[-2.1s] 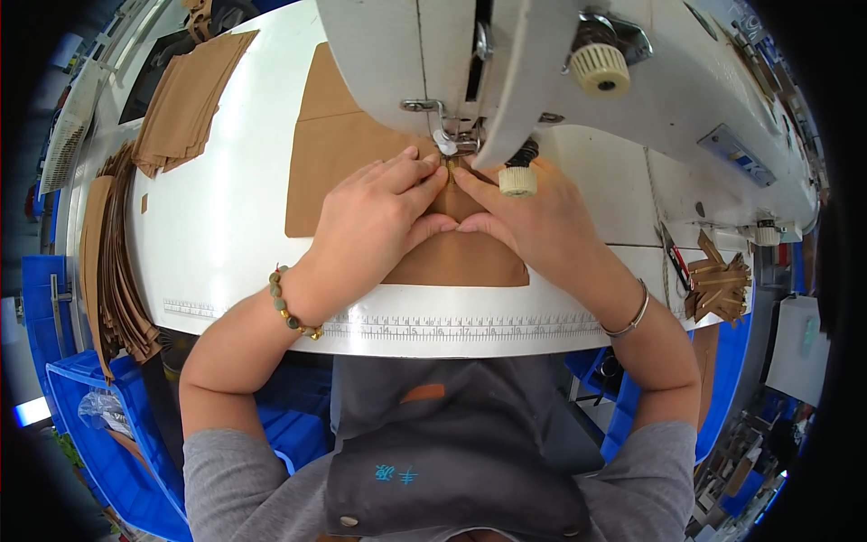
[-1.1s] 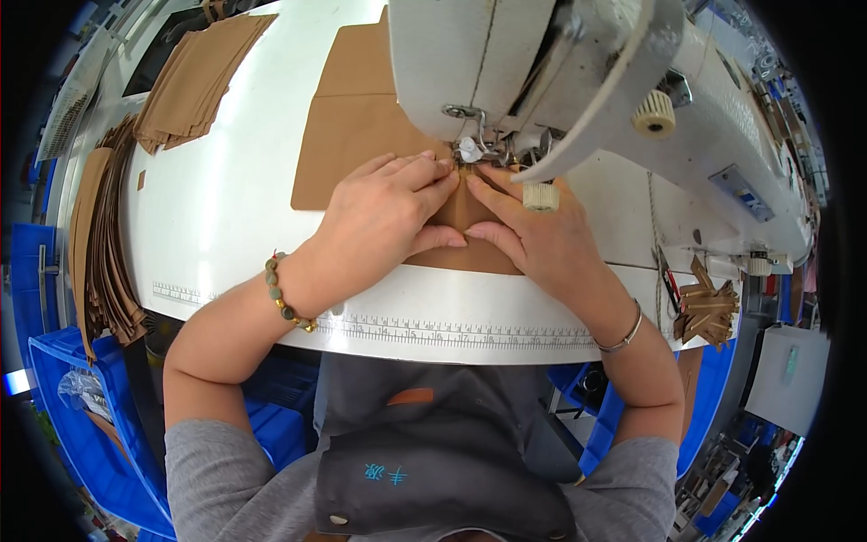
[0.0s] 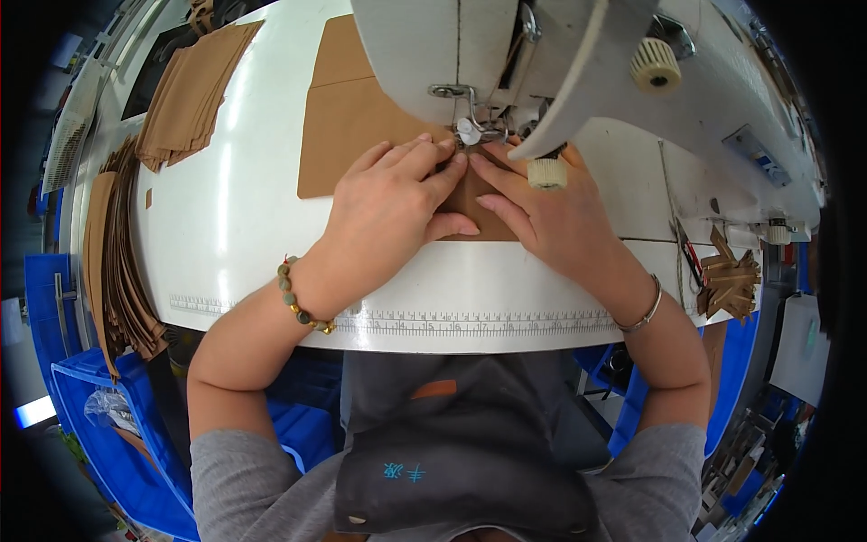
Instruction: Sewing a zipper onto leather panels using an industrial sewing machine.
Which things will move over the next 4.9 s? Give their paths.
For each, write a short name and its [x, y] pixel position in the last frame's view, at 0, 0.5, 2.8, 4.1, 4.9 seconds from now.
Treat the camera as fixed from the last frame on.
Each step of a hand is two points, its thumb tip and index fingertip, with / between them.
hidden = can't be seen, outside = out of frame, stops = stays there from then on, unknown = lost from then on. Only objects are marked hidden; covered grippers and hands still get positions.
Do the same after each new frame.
brown leather panel with gold zipper: [413, 126] [418, 125] [550, 168] [601, 167] [522, 162]
left hand: [465, 229]/[459, 154] [465, 227]/[453, 156] [445, 211]/[458, 182] [547, 213]/[581, 163] [431, 223]/[461, 177]

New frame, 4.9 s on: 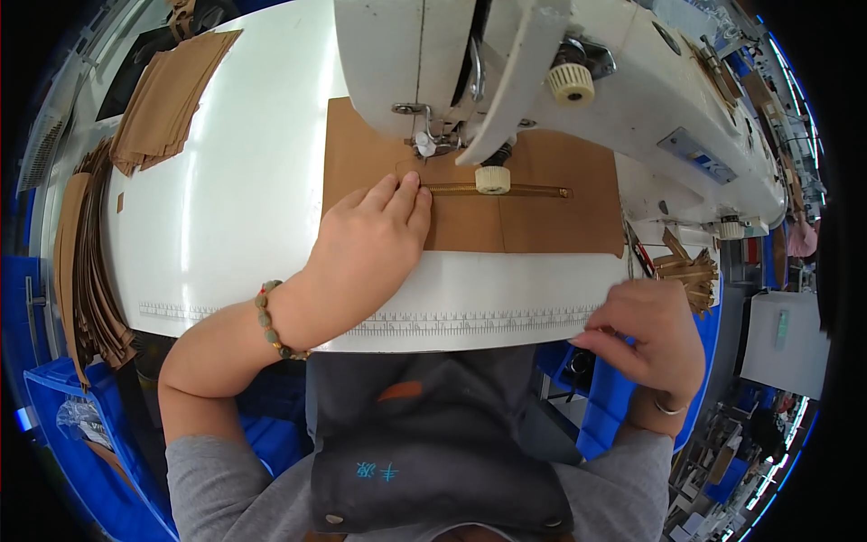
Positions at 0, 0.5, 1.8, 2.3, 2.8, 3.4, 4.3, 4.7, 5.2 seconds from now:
brown leather panel with gold zipper: [477, 173] [467, 165] [452, 162] [449, 166] [451, 166] [462, 167] [480, 161] stops
left hand: [391, 231]/[419, 187] [376, 206]/[408, 181] [415, 111]/[411, 79] [332, 69]/[321, 61] [407, 235]/[407, 185] [420, 216]/[418, 170] [434, 212]/[426, 171] stops
right hand: [584, 334]/[587, 305] [460, 226]/[458, 194] [456, 202]/[453, 189] [459, 236]/[449, 190] [432, 260]/[446, 186] [479, 243]/[489, 177] [795, 203]/[795, 199] [794, 205]/[789, 203] [772, 216]/[773, 216]

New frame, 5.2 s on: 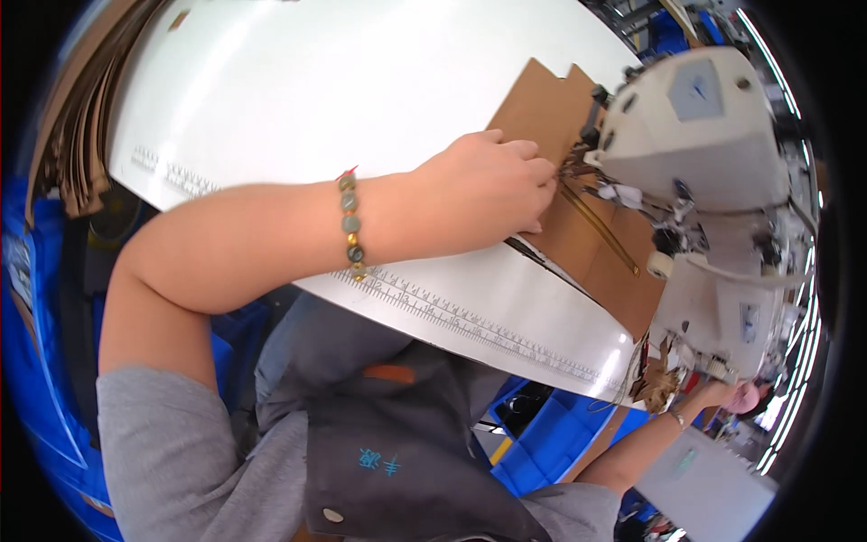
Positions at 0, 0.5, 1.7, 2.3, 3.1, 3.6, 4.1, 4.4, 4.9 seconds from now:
left hand: [523, 228]/[536, 187] [511, 219]/[539, 179] [510, 219]/[540, 180] [511, 224]/[540, 185] [520, 215]/[547, 177] [514, 212]/[532, 177] [524, 215]/[543, 180] [520, 213]/[533, 178] [518, 209]/[536, 175]
right hand: [738, 372]/[737, 371] [623, 322]/[638, 295] [539, 240]/[559, 218] [525, 237]/[555, 215] [528, 231]/[557, 206] [530, 228]/[562, 199] [765, 366]/[764, 364] [731, 382]/[729, 374] [735, 383]/[732, 372]

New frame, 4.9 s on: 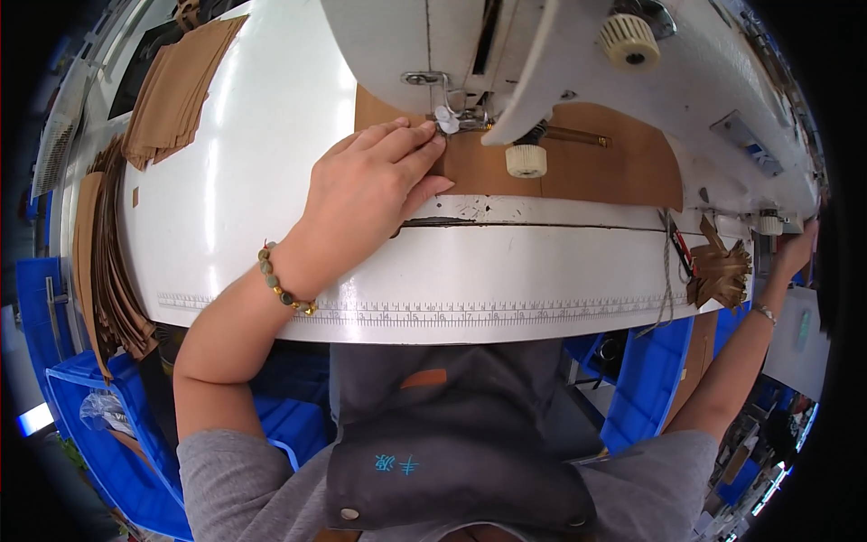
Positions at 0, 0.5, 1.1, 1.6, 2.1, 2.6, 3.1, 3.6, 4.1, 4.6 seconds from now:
brown leather panel with gold zipper: [518, 141] [536, 142] [546, 177] [495, 255] stops
left hand: [438, 185]/[434, 145] [436, 183]/[432, 145] [543, 218]/[537, 149] [422, 219]/[434, 174] [436, 232]/[446, 170] [428, 222]/[430, 164] [436, 245]/[435, 163] [440, 246]/[440, 164] [444, 243]/[442, 160] [445, 239]/[441, 158]
right hand: [809, 225]/[801, 214] [790, 216]/[791, 208] [817, 255]/[818, 244] [468, 234]/[473, 172] [459, 258]/[462, 166] [459, 256]/[471, 181] [462, 256]/[472, 178] [462, 257]/[469, 175] [461, 253]/[466, 164] [462, 246]/[468, 162]

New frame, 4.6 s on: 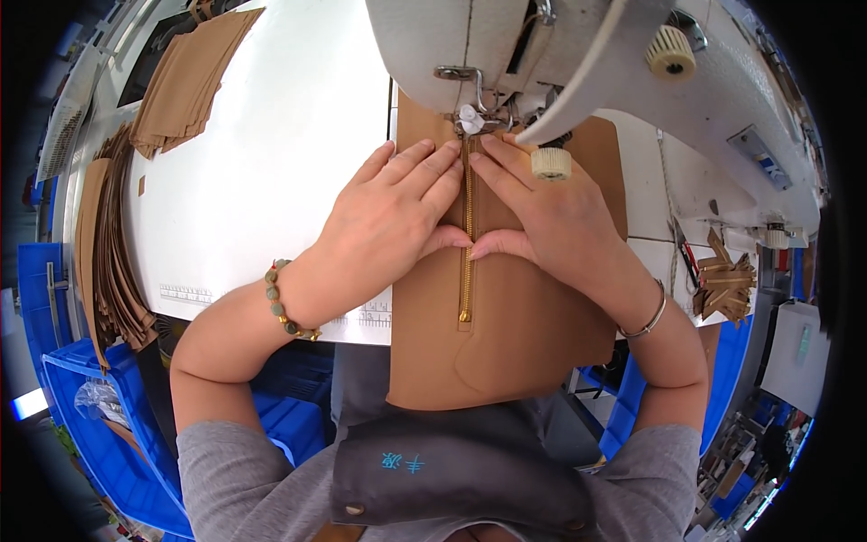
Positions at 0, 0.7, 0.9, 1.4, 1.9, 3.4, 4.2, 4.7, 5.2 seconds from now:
brown leather panel with gold zipper: [507, 260] [509, 259] [508, 257] [508, 236] [511, 225] [541, 212] [538, 218] [532, 219] [511, 230]
left hand: [458, 242]/[456, 160] [448, 257]/[449, 169] [445, 263]/[458, 173] [450, 247]/[456, 160] [452, 236]/[453, 158] [460, 328]/[459, 306] [445, 337]/[458, 301] [440, 343]/[460, 301] [430, 361]/[453, 324]
right hand: [474, 250]/[483, 165] [474, 271]/[483, 176] [476, 274]/[483, 179] [473, 255]/[483, 163] [470, 356]/[457, 317] [615, 285]/[589, 272] [592, 172]/[573, 157] [570, 128]/[559, 116] [481, 337]/[483, 292]

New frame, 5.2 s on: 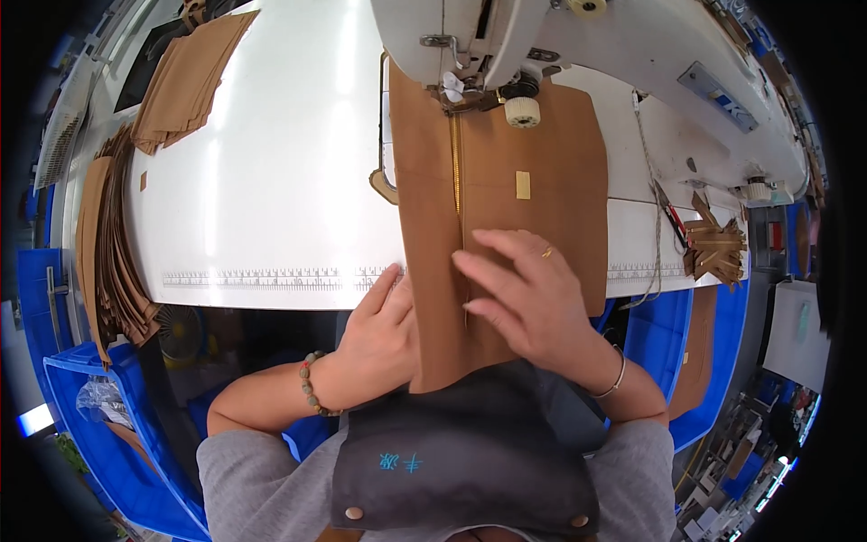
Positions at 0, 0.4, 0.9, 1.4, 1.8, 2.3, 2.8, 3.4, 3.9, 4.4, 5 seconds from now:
brown leather panel with gold zipper: [499, 196] [496, 193] [495, 190] [495, 191] [499, 189] [493, 153] [489, 132] [489, 128] [489, 127] [490, 118] [487, 99]
left hand: [429, 331]/[450, 291] [395, 318]/[411, 292] [438, 286]/[431, 204] [442, 291]/[444, 188] [443, 290]/[444, 193] [444, 239]/[444, 145] [449, 216]/[442, 122] [448, 211]/[439, 124] [442, 238]/[441, 168] [441, 229]/[445, 159] [444, 179]/[437, 129]
right hand: [478, 298]/[476, 253] [463, 321]/[457, 274] [475, 305]/[468, 253] [470, 293]/[467, 203] [476, 291]/[470, 199] [470, 243]/[464, 158] [467, 214]/[466, 139] [466, 213]/[466, 139] [473, 235]/[467, 171] [476, 225]/[466, 160] [471, 184]/[462, 123]

